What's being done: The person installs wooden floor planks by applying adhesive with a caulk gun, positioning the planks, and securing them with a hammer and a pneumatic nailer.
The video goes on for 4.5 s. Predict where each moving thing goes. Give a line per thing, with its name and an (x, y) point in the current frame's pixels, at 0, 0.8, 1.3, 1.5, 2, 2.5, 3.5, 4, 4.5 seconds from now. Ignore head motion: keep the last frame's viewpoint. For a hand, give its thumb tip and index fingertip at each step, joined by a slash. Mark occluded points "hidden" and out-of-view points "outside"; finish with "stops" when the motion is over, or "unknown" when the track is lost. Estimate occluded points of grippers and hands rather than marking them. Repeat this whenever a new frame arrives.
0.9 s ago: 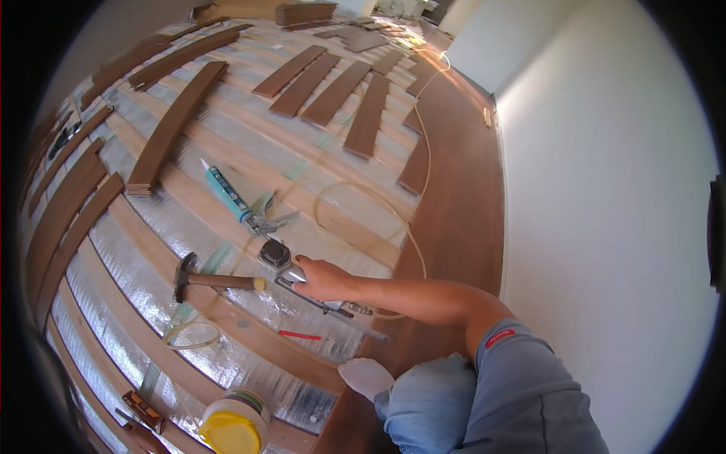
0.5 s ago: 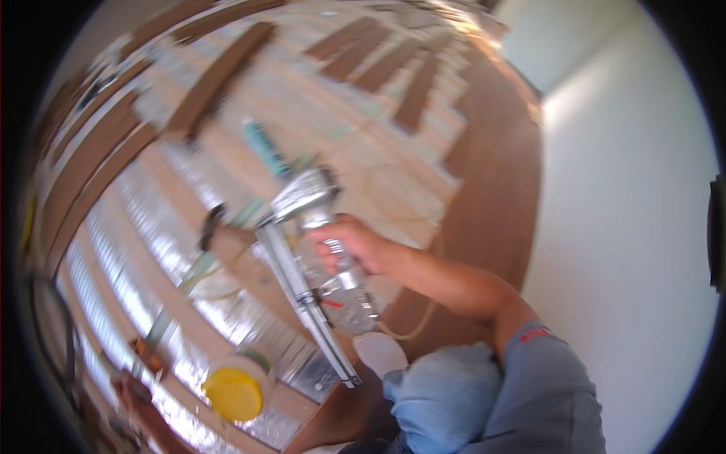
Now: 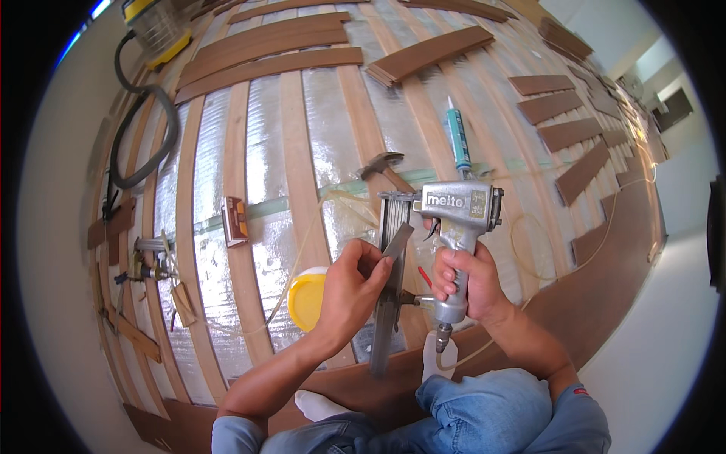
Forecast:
silver pneumatic nailer: (442, 236) (430, 247) (438, 242) (423, 250) (301, 302) (165, 372) (243, 385) (247, 387) (251, 388)
gray strip of nails: (396, 245) (379, 240) hidden hidden hidden hidden hidden hidden hidden
left hand: (387, 261)/(376, 263) (375, 250)/(365, 244) (329, 332)/(332, 300) (315, 341)/(333, 308) (241, 376)/(235, 317) (197, 382)/(215, 362) (249, 414)/(263, 411) (256, 421)/(268, 420) (262, 423)/(271, 422)
right hand: (450, 252)/(449, 257) (435, 264)/(413, 242) (468, 242)/(436, 223) (465, 242)/(431, 223) (364, 266)/(328, 233) (165, 394)/(172, 388) (233, 397)/(248, 398) (235, 400)/(251, 402) (239, 402)/(253, 403)

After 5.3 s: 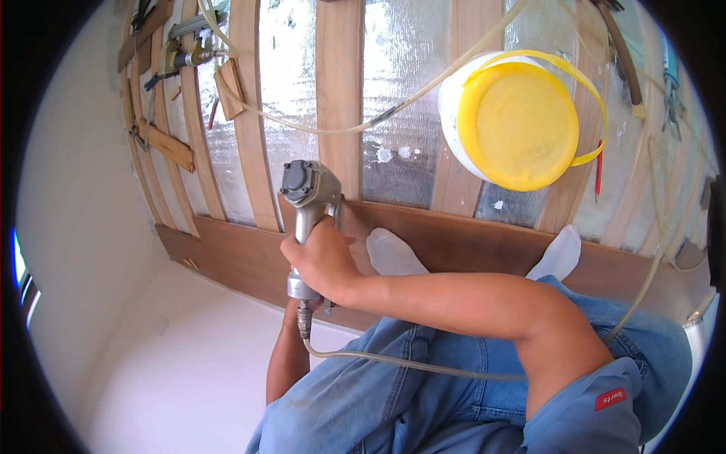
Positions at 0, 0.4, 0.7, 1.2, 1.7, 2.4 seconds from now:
silver pneumatic nailer: (310, 216) (223, 200) (408, 257) (488, 237) stops
left hand: (307, 255)/(315, 248) (280, 240)/(275, 228) (310, 234)/(288, 220) stops
right hand: (291, 239)/(312, 234) (228, 246)/(244, 196) (399, 312)/(403, 273) (478, 266)/(472, 238) (479, 264)/(472, 239) (477, 267)/(472, 250)

